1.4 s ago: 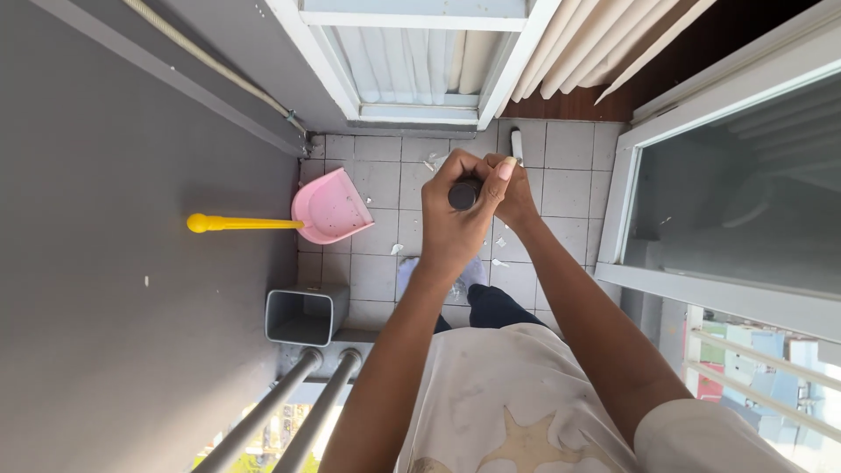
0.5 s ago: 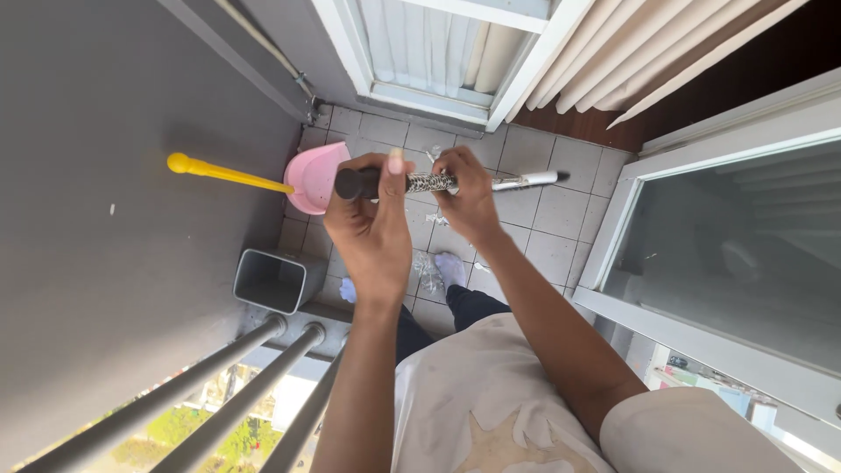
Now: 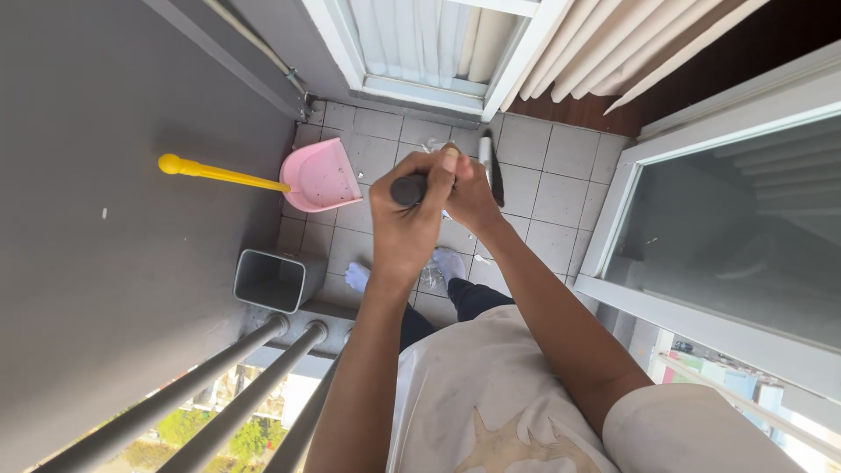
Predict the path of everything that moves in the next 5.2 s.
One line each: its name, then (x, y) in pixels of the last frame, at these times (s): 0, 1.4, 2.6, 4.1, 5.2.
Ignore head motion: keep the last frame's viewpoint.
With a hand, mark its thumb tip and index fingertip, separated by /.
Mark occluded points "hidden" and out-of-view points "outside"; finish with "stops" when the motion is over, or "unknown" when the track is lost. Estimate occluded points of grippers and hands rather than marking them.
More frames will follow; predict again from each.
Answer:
broom with black-capped handle and white head: (452, 173) (485, 181) (459, 184) (473, 186) (452, 186)
left hand: (452, 160)/(461, 171) (490, 170)/(469, 211) (499, 174)/(471, 213) (462, 170)/(457, 211) (470, 167)/(454, 211)
right hand: (424, 172)/(432, 168) (462, 185)/(472, 178) (437, 193)/(447, 196) (457, 189)/(453, 179) (432, 190)/(442, 195)

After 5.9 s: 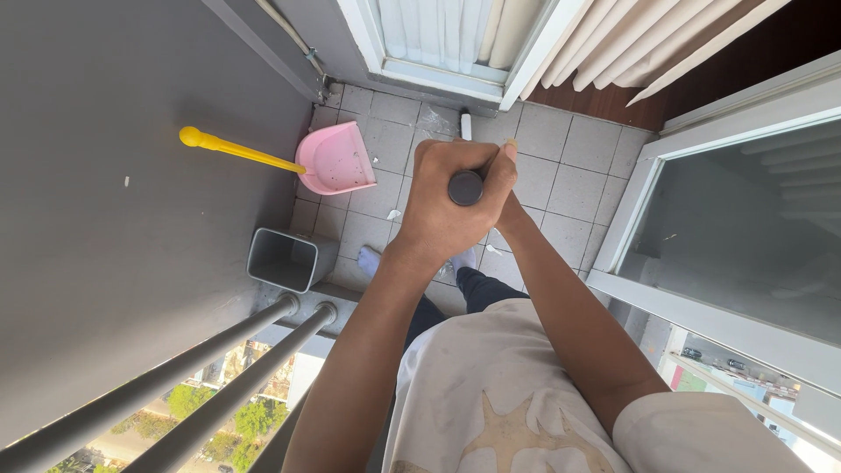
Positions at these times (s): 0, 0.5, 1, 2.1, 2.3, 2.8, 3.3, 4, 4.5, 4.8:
broom with black-capped handle and white head: (467, 168) (468, 172) (471, 168) (472, 169) (469, 168) (466, 169) (458, 175) (462, 164) (457, 146) (455, 134)
left hand: (512, 152)/(493, 193) (520, 152)/(495, 193) (491, 142)/(470, 190) (477, 151)/(472, 190) (482, 148)/(482, 177) (488, 151)/(470, 190) (502, 156)/(489, 189) (508, 136)/(480, 184) (458, 109)/(445, 157) (464, 98)/(447, 139)
right hand: (449, 166)/(453, 174) (449, 162)/(454, 168) (455, 172)/(464, 180) (451, 173)/(457, 176) (455, 172)/(456, 173) (445, 177)/(452, 178) (440, 177)/(442, 178) (449, 170)/(458, 178) (449, 157)/(453, 163) (451, 142)/(459, 147)

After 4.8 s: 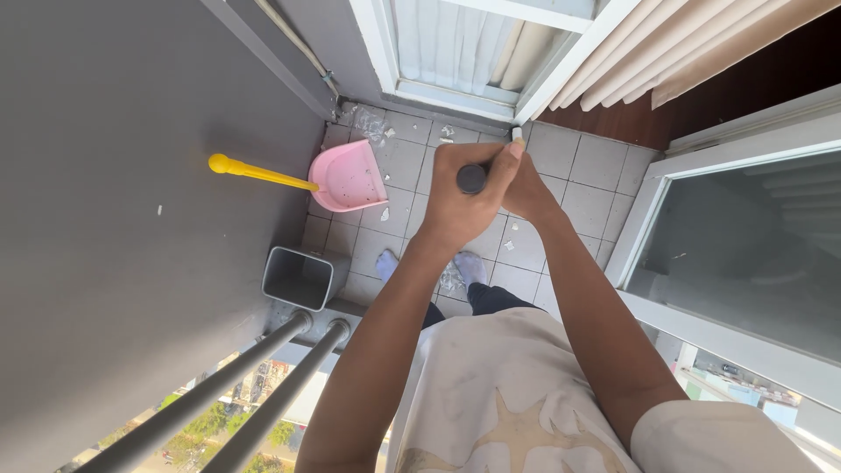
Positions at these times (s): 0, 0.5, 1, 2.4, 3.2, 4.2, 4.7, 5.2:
broom with black-capped handle and white head: (491, 168) (487, 159) (449, 153) (398, 149) (394, 156) (361, 151) (352, 152) (348, 154)
left hand: (517, 146)/(495, 181) (518, 134)/(502, 171) (472, 128)/(450, 167) (387, 113)/(377, 154) (373, 118)/(366, 161) (337, 109)/(335, 154) (329, 112)/(324, 155) (319, 112)/(316, 156)
right hand: (480, 170)/(487, 174) (480, 162)/(484, 175) (454, 152)/(455, 167) (406, 172)/(415, 171) (400, 177)/(417, 168) (377, 171)/(383, 174) (379, 160)/(380, 169) (372, 163)/(380, 174)

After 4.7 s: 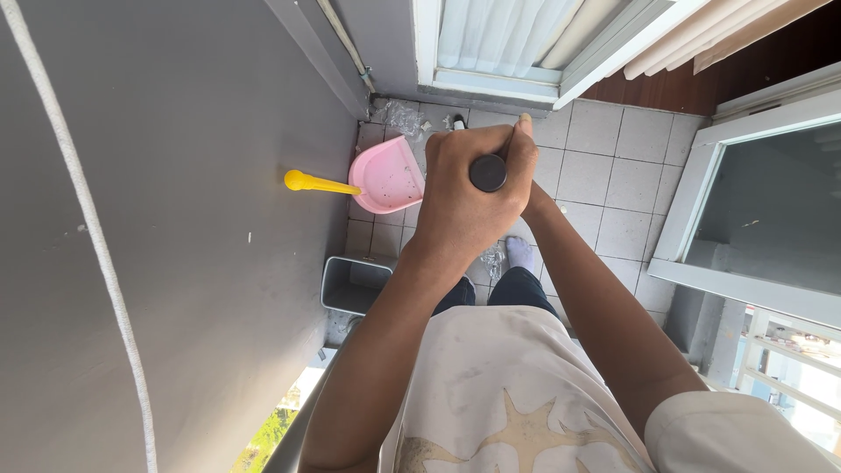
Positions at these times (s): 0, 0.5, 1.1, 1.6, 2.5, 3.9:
left hand: (533, 126)/(512, 174) (541, 128)/(516, 176) (526, 135)/(505, 181) (499, 158)/(476, 202) (521, 146)/(509, 185) (537, 141)/(516, 185)
right hand: (474, 162)/(473, 172) (473, 167)/(480, 178) (474, 184)/(480, 175) (470, 179)/(471, 175) (468, 189)/(469, 177) (468, 178)/(475, 189)

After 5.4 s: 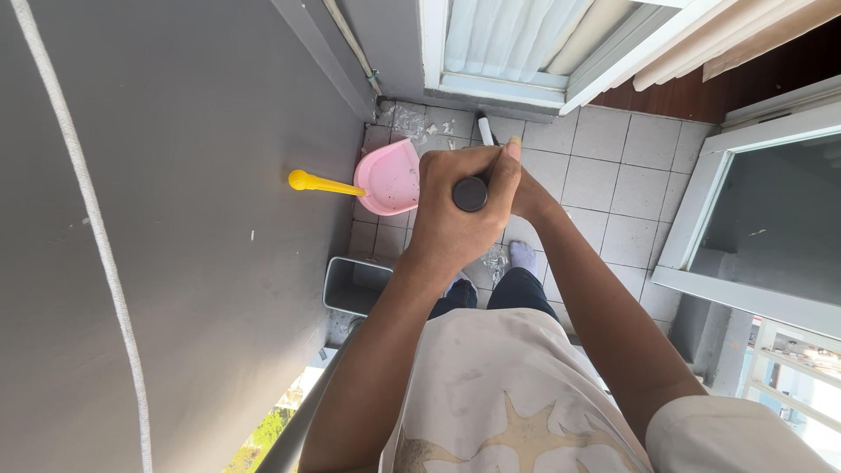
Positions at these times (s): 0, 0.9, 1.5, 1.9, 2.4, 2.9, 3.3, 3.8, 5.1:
broom with black-capped handle and white head: (480, 173) (480, 178) (478, 174) (474, 165) (471, 165) (471, 171) (472, 172) (469, 176) (493, 186)
left hand: (516, 147)/(500, 187) (536, 152)/(515, 194) (533, 143)/(514, 189) (511, 133)/(491, 177) (493, 139)/(473, 181) (510, 147)/(489, 186) (521, 149)/(501, 186) (526, 154)/(499, 197) (557, 179)/(538, 207)
right hand: (467, 186)/(470, 185) (482, 156)/(477, 173) (471, 181)/(473, 186) (462, 181)/(466, 174) (455, 167)/(461, 169) (457, 188)/(461, 183) (462, 181)/(464, 186) (465, 157)/(462, 169) (469, 188)/(471, 188)

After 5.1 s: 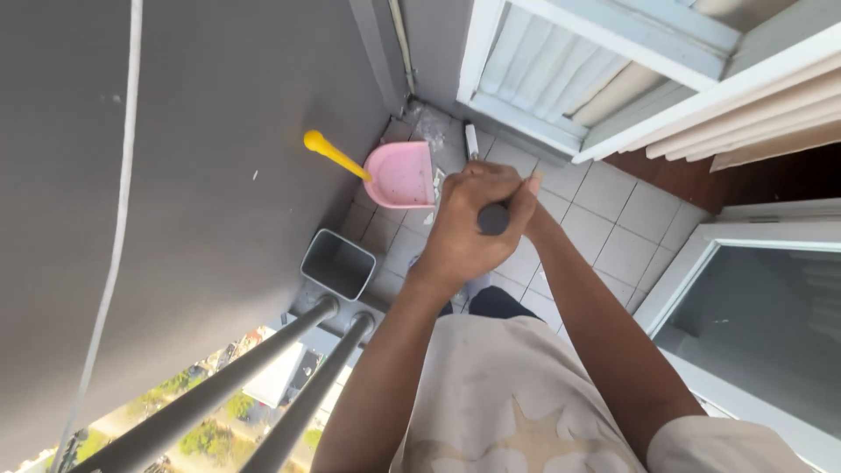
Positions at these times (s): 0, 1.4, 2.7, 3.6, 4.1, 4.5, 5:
broom with black-capped handle and white head: (485, 188) (489, 207) (492, 225) (477, 226) (476, 234) (477, 242) (478, 235)
left hand: (537, 183)/(515, 205) (537, 205)/(522, 238) (562, 229)/(544, 269) (517, 226)/(511, 256) (545, 239)/(532, 269) (556, 242)/(542, 272) (534, 236)/(523, 273)
right hand: (465, 190)/(467, 191) (477, 201)/(481, 206) (474, 221)/(482, 222) (454, 228)/(464, 219) (442, 228)/(466, 235) (456, 235)/(464, 243) (460, 224)/(469, 227)

